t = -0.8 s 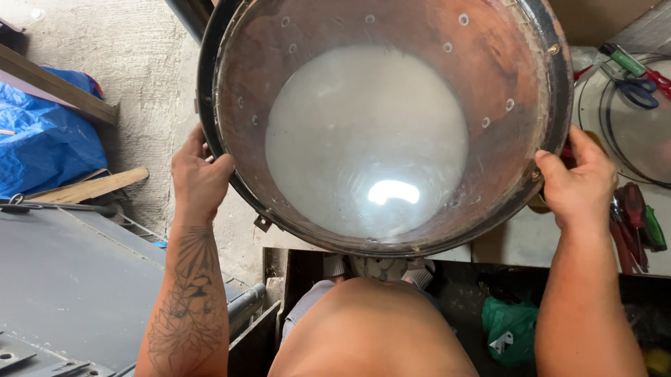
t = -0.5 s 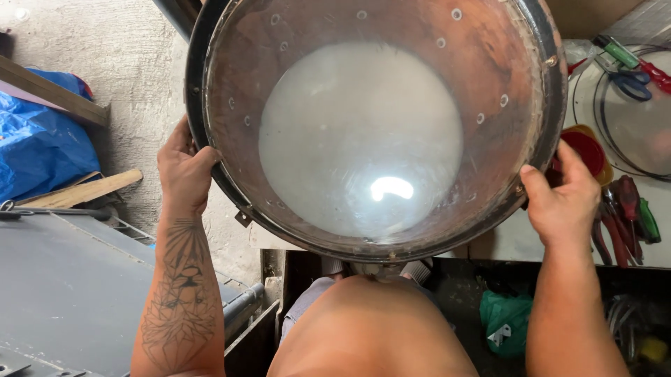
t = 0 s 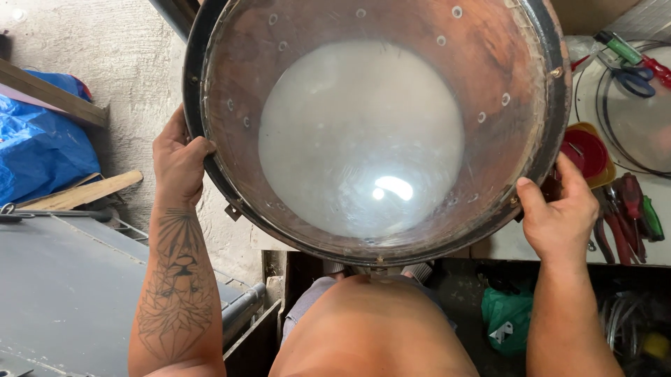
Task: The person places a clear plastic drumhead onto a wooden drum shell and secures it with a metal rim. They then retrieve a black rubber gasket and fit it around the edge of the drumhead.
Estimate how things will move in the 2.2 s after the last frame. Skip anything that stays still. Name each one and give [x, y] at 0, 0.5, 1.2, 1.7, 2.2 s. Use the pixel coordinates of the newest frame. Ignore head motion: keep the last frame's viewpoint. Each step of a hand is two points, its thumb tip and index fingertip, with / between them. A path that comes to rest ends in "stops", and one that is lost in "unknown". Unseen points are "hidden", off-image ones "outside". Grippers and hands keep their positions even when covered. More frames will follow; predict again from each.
black metal drum rim: [376, 84] [373, 87] [368, 101] [385, 99] [376, 94]
left hand: [210, 148]/[209, 105] [206, 130]/[200, 100] [178, 72]/[188, 78] [183, 74]/[193, 76] [184, 72]/[194, 108]
right hand: [525, 179]/[548, 146] [542, 163]/[567, 139] [549, 5]/[547, 46] [544, 9]/[554, 44] [548, 3]/[560, 42]

